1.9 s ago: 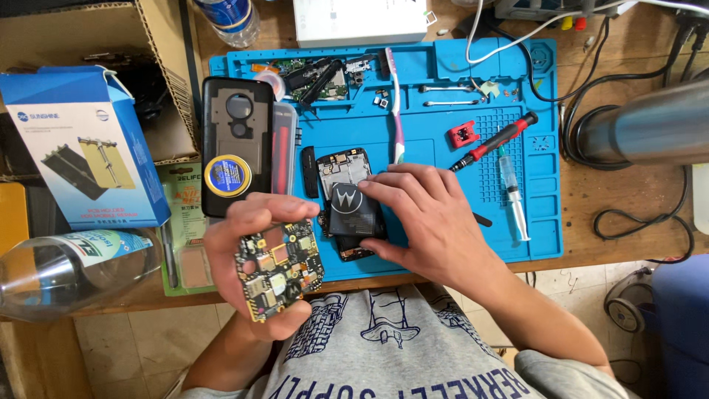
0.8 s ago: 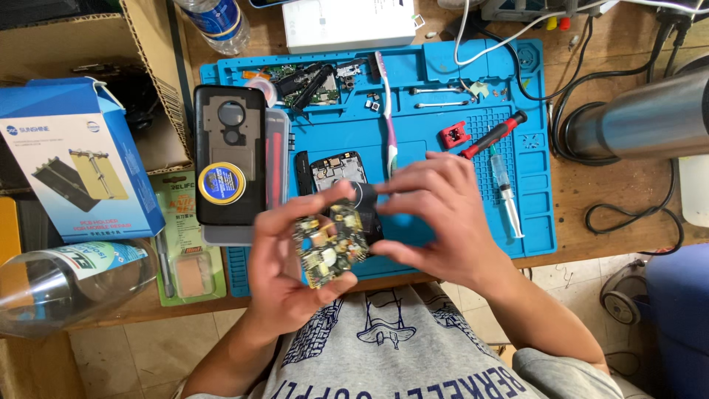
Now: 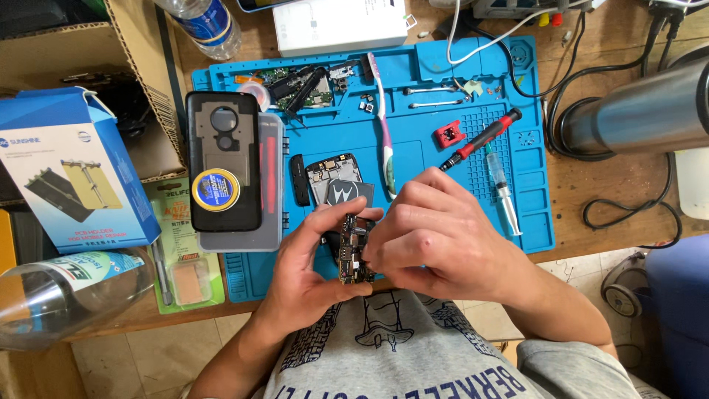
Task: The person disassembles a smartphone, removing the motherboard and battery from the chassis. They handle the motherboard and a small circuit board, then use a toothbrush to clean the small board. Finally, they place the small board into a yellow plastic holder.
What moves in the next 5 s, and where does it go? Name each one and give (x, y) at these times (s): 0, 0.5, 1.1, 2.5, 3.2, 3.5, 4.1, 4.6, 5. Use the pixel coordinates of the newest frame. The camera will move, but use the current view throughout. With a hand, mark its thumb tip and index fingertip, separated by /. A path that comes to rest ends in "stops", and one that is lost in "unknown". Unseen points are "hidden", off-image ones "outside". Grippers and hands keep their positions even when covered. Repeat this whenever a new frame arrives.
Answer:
phone motherboard: (354, 250) (346, 248) (345, 252) (328, 250) (388, 214) (445, 193) (427, 201) (416, 214) (409, 229)
left hand: (368, 294)/(361, 208) (351, 295)/(341, 215) (350, 300)/(336, 225) (305, 300)/(280, 229) (303, 377)/(241, 292) (325, 351)/(255, 284) (328, 282)/(283, 239) (362, 231)/(356, 165) (383, 243)/(391, 206)
right hand: (382, 266)/(377, 265) (409, 254)/(416, 257) (379, 298)/(406, 234) (351, 263)/(362, 224) (379, 256)/(401, 194) (436, 231)/(470, 178) (417, 245)/(447, 186) (408, 253)/(432, 199) (416, 270)/(417, 209)

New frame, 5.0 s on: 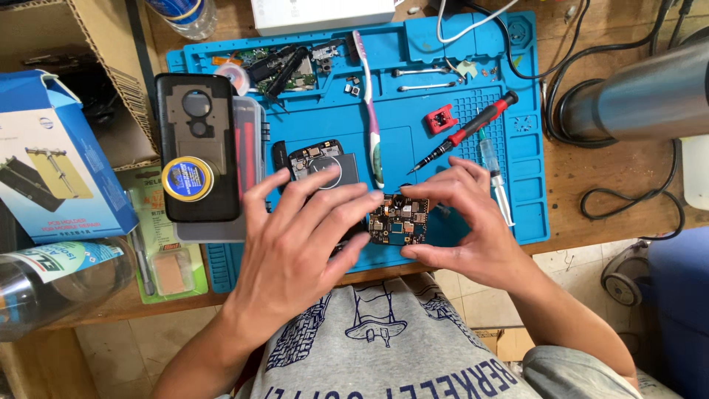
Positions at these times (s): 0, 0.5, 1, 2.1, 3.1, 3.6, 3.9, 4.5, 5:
phone motherboard: (398, 219) (377, 238) (353, 180) (203, 177) stops
small round yellow tin with blue label: (187, 178) (187, 178) (187, 178) (199, 251) (411, 50) (388, 44) (388, 37) stops
left hand: (368, 234)/(375, 196) (372, 273)/(354, 223) (267, 237)/(185, 191) (252, 248)/(144, 293) (356, 246)/(335, 229) (354, 267)/(361, 248) (342, 316)/(328, 297) (328, 302)/(314, 290) (249, 252)/(237, 246)
right hand: (404, 262)/(406, 198) (401, 279)/(391, 201) (389, 190)/(391, 197) (273, 266)/(261, 214) (404, 85)/(422, 74) (387, 97)/(396, 55) (379, 214)/(384, 182) (344, 214)/(357, 159) (352, 210)/(369, 159)

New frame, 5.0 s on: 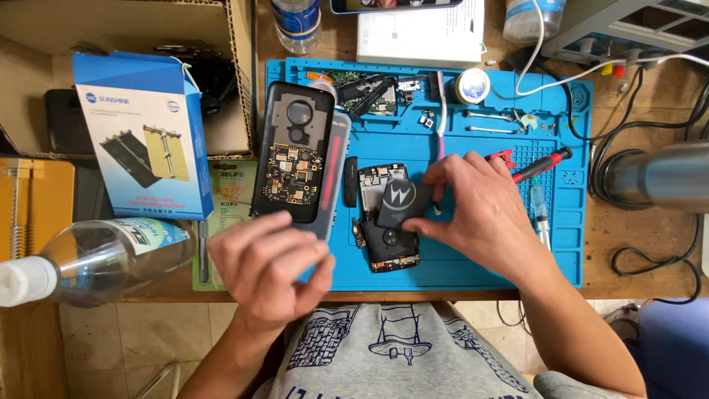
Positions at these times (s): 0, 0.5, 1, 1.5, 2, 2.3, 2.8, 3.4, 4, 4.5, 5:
Motorola phone battery: (403, 204) (354, 157) (303, 132) stops
black plastic midframe cover with camera lens: (391, 239) (391, 239) (391, 239) (389, 237) (394, 240) (435, 232) (459, 238) (429, 222) stops
small narrow circuit board: (358, 233) (358, 233) (358, 233) (358, 233) (358, 233) (358, 233) hidden hidden (391, 267) (394, 280) (396, 300)
left hand: (334, 259)/(323, 252) (317, 236)/(308, 225) (312, 234)/(308, 230) (321, 237)/(322, 241) (320, 247)/(320, 247) (360, 242)/(347, 222) (364, 239)/(379, 214) (353, 226)/(369, 234) (376, 256)/(366, 236) (378, 278)/(370, 266) (377, 306)/(370, 311)
right hand: (407, 234)/(432, 190) (374, 159)/(384, 139) (324, 149)/(345, 124) (387, 271)/(398, 213) (388, 277)/(410, 222) (421, 270)/(452, 211) (446, 272)/(481, 222) (431, 252)/(460, 212) (415, 286)/(422, 262) (428, 291)/(428, 270) (434, 307)/(428, 286)

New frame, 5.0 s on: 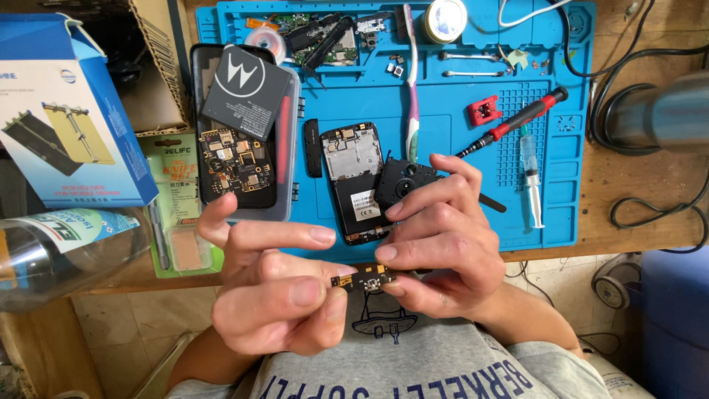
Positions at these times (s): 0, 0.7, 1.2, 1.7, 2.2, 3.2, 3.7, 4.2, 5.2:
black plastic midframe cover with camera lens: (403, 184) (403, 184) (403, 184) (403, 184) (403, 185) (415, 184) (415, 214) (406, 213) (403, 201)
small narrow circuit board: (363, 278) (370, 297) (397, 274) hidden hidden hidden hidden hidden hidden
left hand: (328, 293)/(312, 303) (325, 293)/(317, 336) (346, 274)/(339, 280) (362, 220)/(334, 142) (314, 174)/(352, 123) (315, 185)/(337, 132) (307, 184)/(335, 140) (299, 182)/(335, 139) (330, 174)/(323, 197)
right hand: (393, 289)/(389, 264) (404, 311)/(399, 283) (404, 288)/(406, 265) (531, 185)/(504, 175) (411, 212)/(428, 162) (420, 218)/(441, 177) (431, 232)/(449, 224) (424, 234)/(440, 226) (425, 221)/(442, 218)

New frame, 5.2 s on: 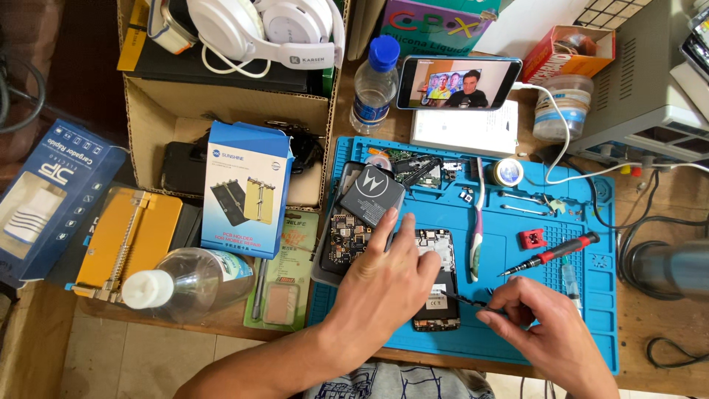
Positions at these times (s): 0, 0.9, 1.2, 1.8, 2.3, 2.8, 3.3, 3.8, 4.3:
open smartphone chassis: (436, 280) (436, 280) (436, 280) (436, 280) (436, 280) (436, 280) (441, 276) (453, 287) (393, 246)
black plastic midframe cover with camera lens: (463, 299) (464, 301) (462, 298) (468, 284) (372, 219) (353, 224) stops
left hand: (422, 262)/(414, 279) (421, 249)/(419, 260) (435, 250)/(422, 260) (347, 246)/(356, 272) (372, 272)/(346, 253) (373, 270)/(348, 247) (435, 326)/(430, 337) (428, 325)/(420, 346) (386, 326)/(363, 324)
right hand: (484, 321)/(499, 321) (479, 321)/(495, 321) (479, 319)/(495, 319) (486, 304)/(495, 300) (382, 246)/(396, 250) (441, 260)/(448, 238) (452, 265)/(459, 228) (460, 260)/(461, 247) (417, 212)/(425, 189)

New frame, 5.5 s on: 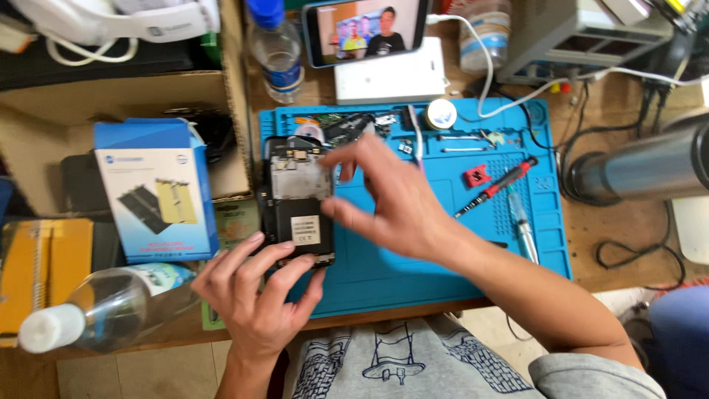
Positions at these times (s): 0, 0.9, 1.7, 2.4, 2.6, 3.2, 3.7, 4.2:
open smartphone chassis: (302, 205) (292, 211) (288, 221) stops
small narrow circuit board: hidden hidden hidden hidden (409, 268) (445, 274) (427, 264) (422, 272)
left hand: (323, 273)/(309, 263) (310, 271)/(246, 234) (333, 278)/(268, 224) (370, 345)/(370, 330) (405, 310)/(414, 304) (449, 289)/(442, 258) (429, 274)/(429, 265) (427, 284)/(422, 270)
right hand: (325, 209)/(323, 175) (325, 254)/(322, 215) (327, 256)/(325, 233) (411, 263)/(377, 251) (486, 240)/(412, 220) (535, 249)/(449, 211) (452, 300)/(443, 261) (431, 284)/(434, 264)

